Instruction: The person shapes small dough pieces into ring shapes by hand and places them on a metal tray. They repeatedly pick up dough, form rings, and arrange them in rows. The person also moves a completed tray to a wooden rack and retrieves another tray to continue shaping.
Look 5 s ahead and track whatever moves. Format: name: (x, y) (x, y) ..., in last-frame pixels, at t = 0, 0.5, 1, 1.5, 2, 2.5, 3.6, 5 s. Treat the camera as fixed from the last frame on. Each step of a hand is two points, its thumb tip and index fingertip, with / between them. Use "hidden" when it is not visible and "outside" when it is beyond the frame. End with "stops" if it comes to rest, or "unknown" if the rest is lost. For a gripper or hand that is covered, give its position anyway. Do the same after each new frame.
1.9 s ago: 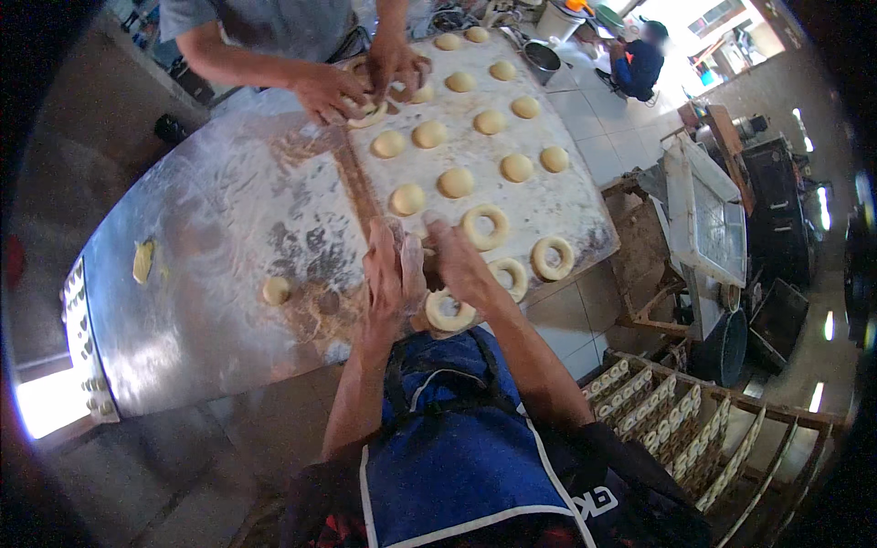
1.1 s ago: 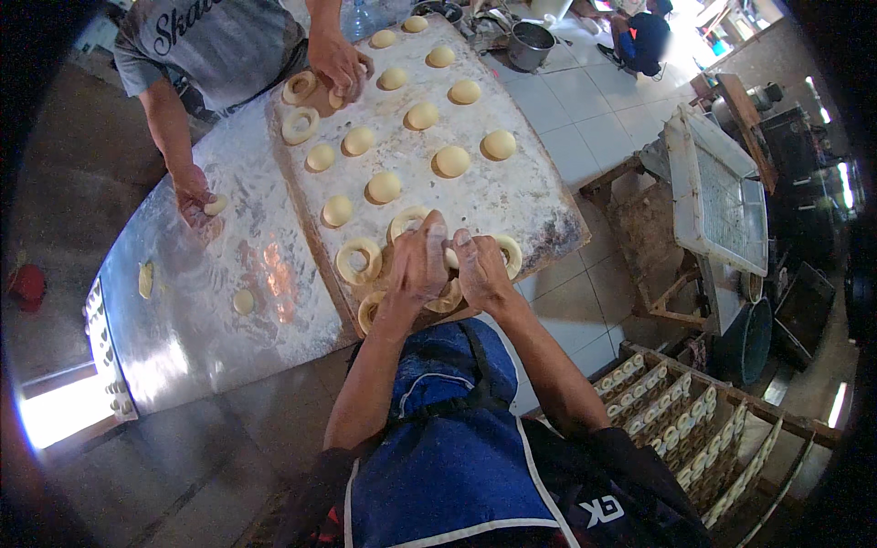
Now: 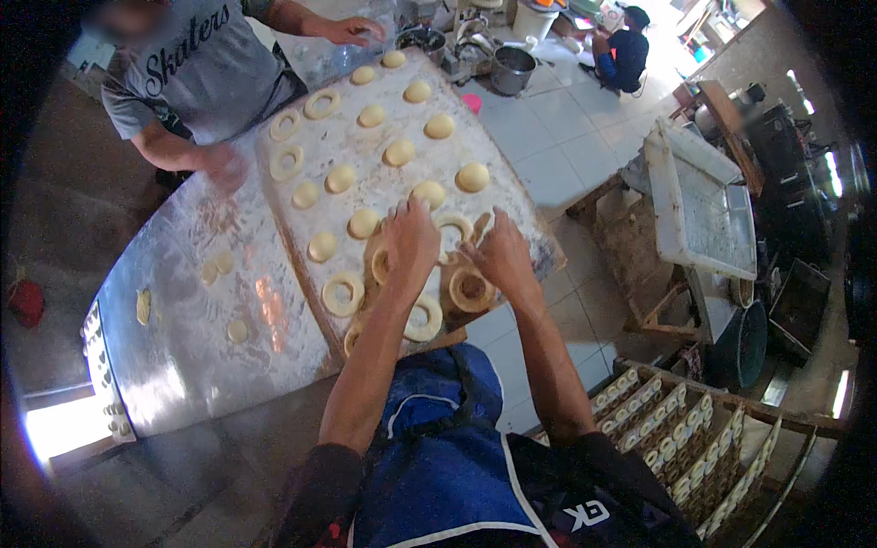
pale dough piece: (471, 177) (473, 179) (302, 315) (275, 326) (275, 335) (324, 292) (497, 273) (534, 256)
pale dough piece: (428, 196) (431, 194) (268, 332) (254, 345) (254, 345) (254, 345) (254, 345) (276, 329)
left hand: (431, 209)/(421, 204) (438, 198)/(418, 185) (279, 327)/(268, 320) (273, 335)/(275, 325) (270, 337)/(257, 316) (292, 276)/(302, 277) (485, 236)/(482, 252) (267, 337)/(264, 326)
right hand: (472, 241)/(490, 210) (476, 186)/(478, 170) (310, 322)/(304, 305) (284, 331)/(284, 308) (266, 317)/(267, 308) (325, 264)/(336, 286) (499, 258)/(493, 271) (281, 334)/(282, 312)

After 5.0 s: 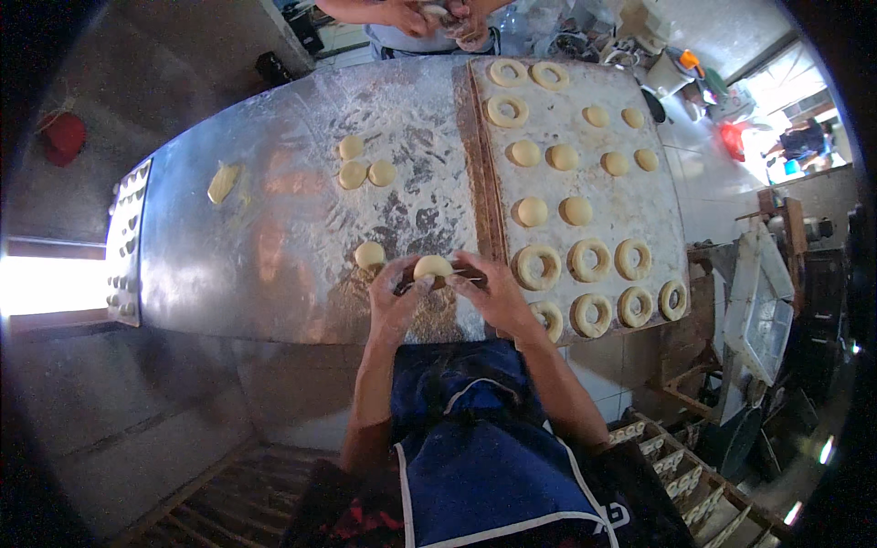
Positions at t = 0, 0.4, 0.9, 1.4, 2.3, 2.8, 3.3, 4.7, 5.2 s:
pale dough piece: (433, 270) (429, 274) (475, 251) (567, 251) (662, 274) (666, 252) stops
pale dough piece: (369, 255) (369, 255) (369, 255) (369, 255) (369, 255) (369, 255) (369, 255) (398, 244) (479, 214)
left hand: (425, 276)/(418, 262) (423, 275)/(425, 260) (460, 229)/(460, 224) (548, 212)/(561, 225) (660, 236)/(649, 254) (668, 244)/(657, 229) (352, 252)/(341, 248) (406, 246)/(399, 229) (444, 188)/(465, 197)
right hand: (456, 281)/(459, 256) (428, 286)/(434, 239) (505, 223)/(478, 250) (605, 227)/(587, 261) (679, 258)/(667, 272) (668, 302)/(669, 292) (460, 300)/(459, 299) (403, 233)/(398, 209) (492, 189)/(488, 225)

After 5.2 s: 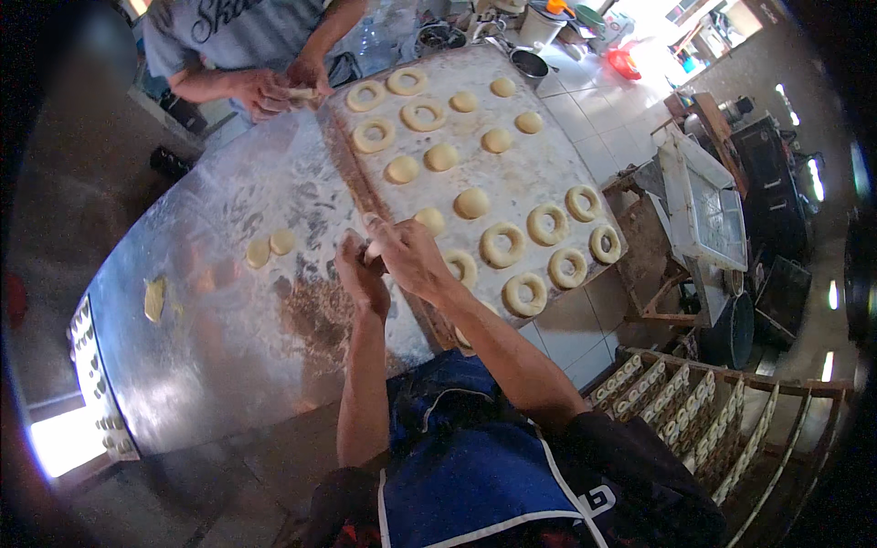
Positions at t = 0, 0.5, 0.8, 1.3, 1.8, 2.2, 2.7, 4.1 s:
pale dough piece: (373, 251) (493, 204) (541, 184) (569, 174) (569, 163) (561, 162) stops
pale dough piece: (471, 203) (471, 203) (471, 203) (471, 203) (471, 203) (471, 203) (458, 212) (354, 266)
pale dough piece: (429, 221) (429, 221) (429, 221) (429, 221) (429, 221) (429, 221) (432, 226) (299, 290)
left hand: (336, 237)/(359, 237) (470, 178)/(476, 201) (517, 155)/(527, 177) (545, 143)/(552, 162) (552, 133)/(551, 152) (558, 158)/(543, 150) (436, 236)/(419, 223) (360, 280)/(338, 258)
right hand: (375, 223)/(388, 255) (502, 183)/(508, 217) (546, 164)/(540, 195) (584, 157)/(575, 193) (586, 157)/(579, 169) (576, 177)/(586, 159) (467, 217)/(469, 207) (364, 218)/(364, 243)

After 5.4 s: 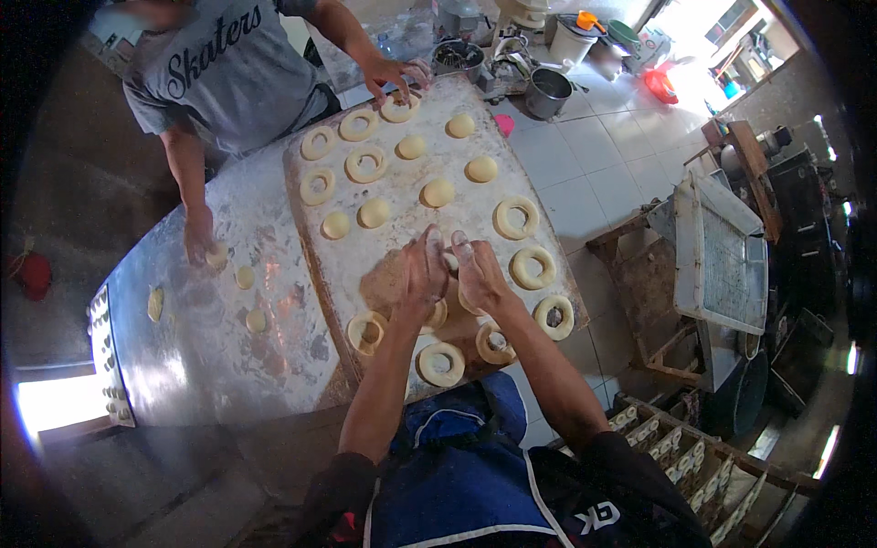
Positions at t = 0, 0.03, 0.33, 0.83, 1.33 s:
pale dough piece: (449, 260) (448, 258) (456, 246) (466, 229) (451, 236)
left hand: (425, 230)/(431, 241) (436, 231)/(435, 243) (442, 230)/(439, 225) (446, 208)/(431, 198) (294, 285)/(280, 277)
right hand: (450, 238)/(461, 265) (453, 237)/(464, 264) (463, 230)/(473, 253) (489, 250)/(505, 217) (473, 302)/(469, 271)

